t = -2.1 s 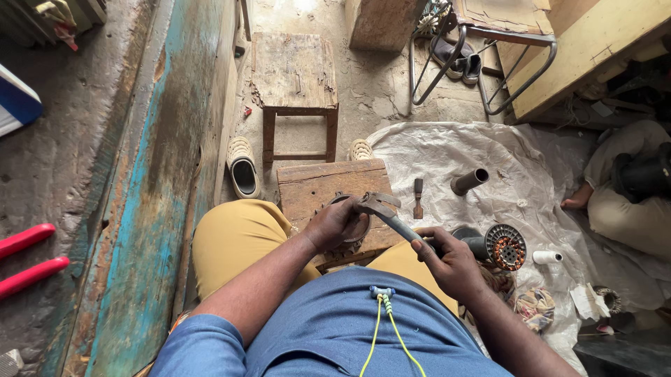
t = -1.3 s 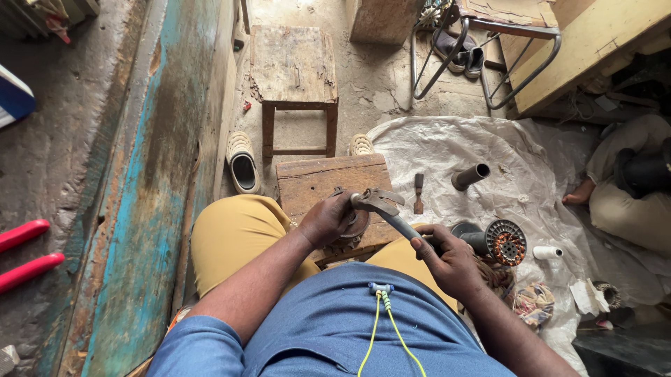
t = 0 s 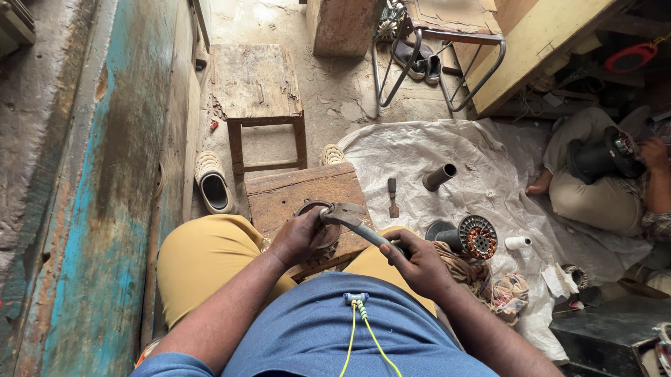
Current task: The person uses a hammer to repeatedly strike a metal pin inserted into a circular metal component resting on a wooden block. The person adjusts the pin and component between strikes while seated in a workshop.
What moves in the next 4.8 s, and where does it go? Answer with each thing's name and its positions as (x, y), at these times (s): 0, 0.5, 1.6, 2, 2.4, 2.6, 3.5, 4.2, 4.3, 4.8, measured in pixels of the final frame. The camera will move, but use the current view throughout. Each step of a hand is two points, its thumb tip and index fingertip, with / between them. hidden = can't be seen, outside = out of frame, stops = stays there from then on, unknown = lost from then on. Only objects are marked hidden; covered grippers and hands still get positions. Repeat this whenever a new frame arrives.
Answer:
claw hammer with grey handle: (365, 231) (368, 232) (367, 233) (366, 232) (367, 231) (368, 231) (379, 229) (371, 229) stops

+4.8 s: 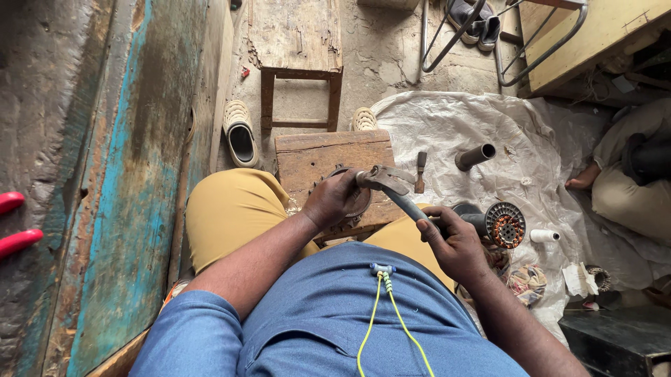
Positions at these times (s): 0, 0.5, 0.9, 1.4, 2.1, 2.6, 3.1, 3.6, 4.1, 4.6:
claw hammer with grey handle: (405, 204) (404, 209) (410, 210) (441, 211) (468, 279) (469, 283) (470, 287) (471, 290) (470, 285) (467, 284)
metal pin punch: (359, 180) (359, 180) (359, 185) (351, 184) (347, 182) (363, 189) (357, 201) (351, 186) (360, 175) (357, 174)
left hand: (364, 189)/(363, 172) (361, 192)/(361, 171) (364, 196)/(363, 179) (358, 195)/(355, 181) (357, 190)/(354, 179) (368, 198)/(367, 183) (361, 214)/(359, 196) (358, 191)/(360, 172) (367, 183)/(364, 174) (365, 184)/(359, 179)
right hand: (419, 222)/(421, 213) (418, 228)/(421, 219) (423, 229)/(426, 219) (451, 230)/(452, 225) (471, 300)/(484, 291) unknown

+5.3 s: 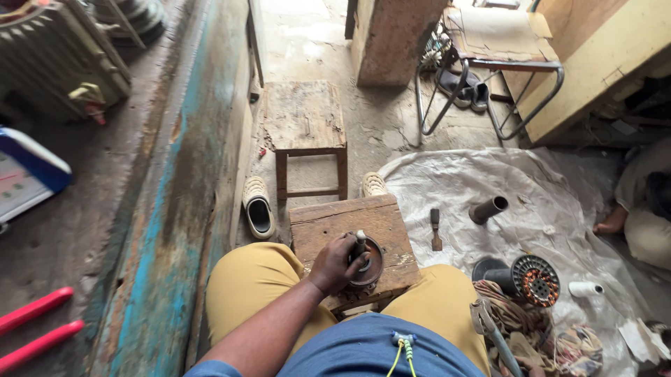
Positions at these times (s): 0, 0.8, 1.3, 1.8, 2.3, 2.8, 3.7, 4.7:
claw hammer with grey handle: (496, 340) (412, 257) (399, 256) (398, 254) (397, 254) (397, 252) (395, 239) (396, 249)
metal pin punch: (359, 241) (327, 225) (333, 226) (335, 232) (374, 261) (375, 268) (379, 268) (380, 278)
left hand: (368, 256)/(362, 247) (337, 229)/(338, 230) (342, 230)/(337, 234) (347, 235)/(339, 232) (372, 267)/(370, 254) (368, 269)/(367, 258) (371, 271)/(373, 259) (375, 284)/(373, 269)
right hand: (491, 347)/(501, 335) (424, 282)/(426, 261) (402, 284)/(405, 260) (401, 281)/(405, 259) (400, 283)/(401, 262) stops

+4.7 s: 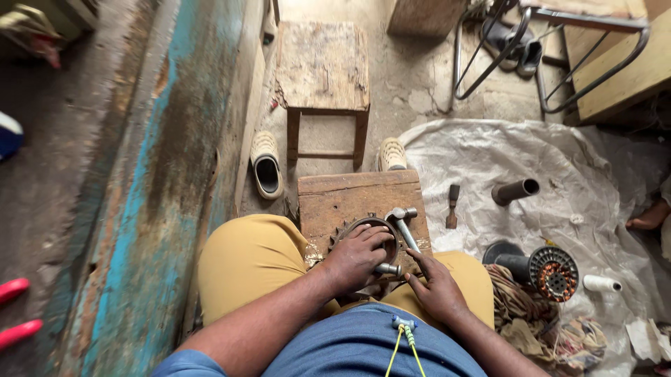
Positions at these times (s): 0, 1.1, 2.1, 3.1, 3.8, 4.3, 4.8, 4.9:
metal pin punch: (386, 269) (381, 260) (380, 261) (362, 241) (314, 206) (317, 207) (312, 208) (313, 210)
left hand: (380, 274)/(379, 259) (374, 268)/(373, 257) (374, 267)/(373, 256) (374, 251)/(370, 238) (311, 196)/(321, 201) (319, 199)/(325, 200) (315, 204)/(322, 203) (316, 208)/(322, 206)
right hand: (406, 276)/(409, 249) (402, 288)/(406, 265) (402, 288)/(406, 264) (402, 283)/(405, 260) stops

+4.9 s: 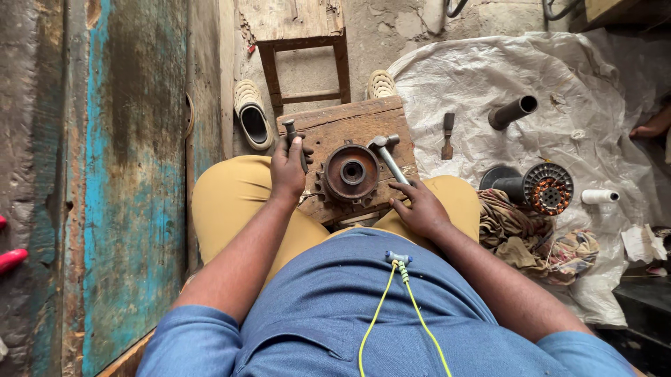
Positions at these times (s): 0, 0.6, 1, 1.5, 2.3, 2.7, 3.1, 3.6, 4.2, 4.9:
claw hammer with grey handle: (393, 165) (394, 171) (394, 173) (429, 175) (447, 175) (444, 181) (448, 176) (444, 186) (450, 187) (430, 144)
metal pin punch: (295, 142) (292, 152) (297, 146) (353, 148) (381, 157) (381, 158) (384, 161) (383, 165) (387, 164) (373, 145)
left hand: (297, 139)/(304, 138) (291, 143)/(301, 145) (302, 146)/(305, 143) (361, 154)/(353, 144) (382, 168)/(381, 155) (380, 171)/(382, 158) (379, 173)/(382, 162) (377, 174)/(382, 165) (375, 173)/(377, 168) (375, 160)/(368, 151)
right hand: (391, 202)/(391, 183) (395, 200)/(403, 175) (400, 200)/(408, 180) (428, 199)/(430, 189) (457, 203)/(442, 198) (456, 212)/(442, 206) (459, 212)/(445, 205) (453, 219)/(441, 211) (456, 222)/(444, 213) (441, 181)/(437, 170)

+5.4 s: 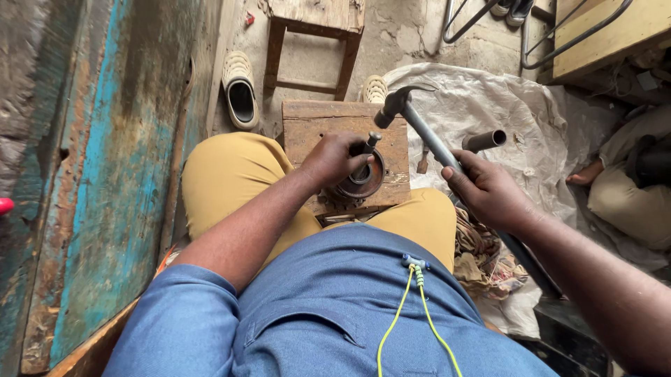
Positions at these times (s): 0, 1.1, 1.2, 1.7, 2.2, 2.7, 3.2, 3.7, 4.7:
claw hammer with grey handle: (430, 138) (409, 139) (413, 135) (410, 134) (414, 134) (414, 140) (409, 149) (413, 149) (381, 124)
metal pin punch: (369, 147) (365, 150) (365, 147) (365, 145) (366, 148) (365, 149) (367, 155) (367, 155) (354, 149)
left hand: (372, 161)/(366, 151) (367, 162)/(363, 152) (366, 163)/(363, 152) (365, 164)/(363, 152) (366, 166)/(365, 152) (365, 165)/(368, 148) (366, 167)/(370, 150) (366, 166)/(370, 149) (355, 163)/(355, 149)
right hand: (444, 177)/(443, 165) (435, 172)/(441, 158) (435, 172)/(442, 156) (435, 172)/(439, 152) (437, 173)/(441, 146) (441, 176)/(446, 151) (440, 184)/(438, 151) (444, 185)/(443, 151) (377, 142)/(386, 139)

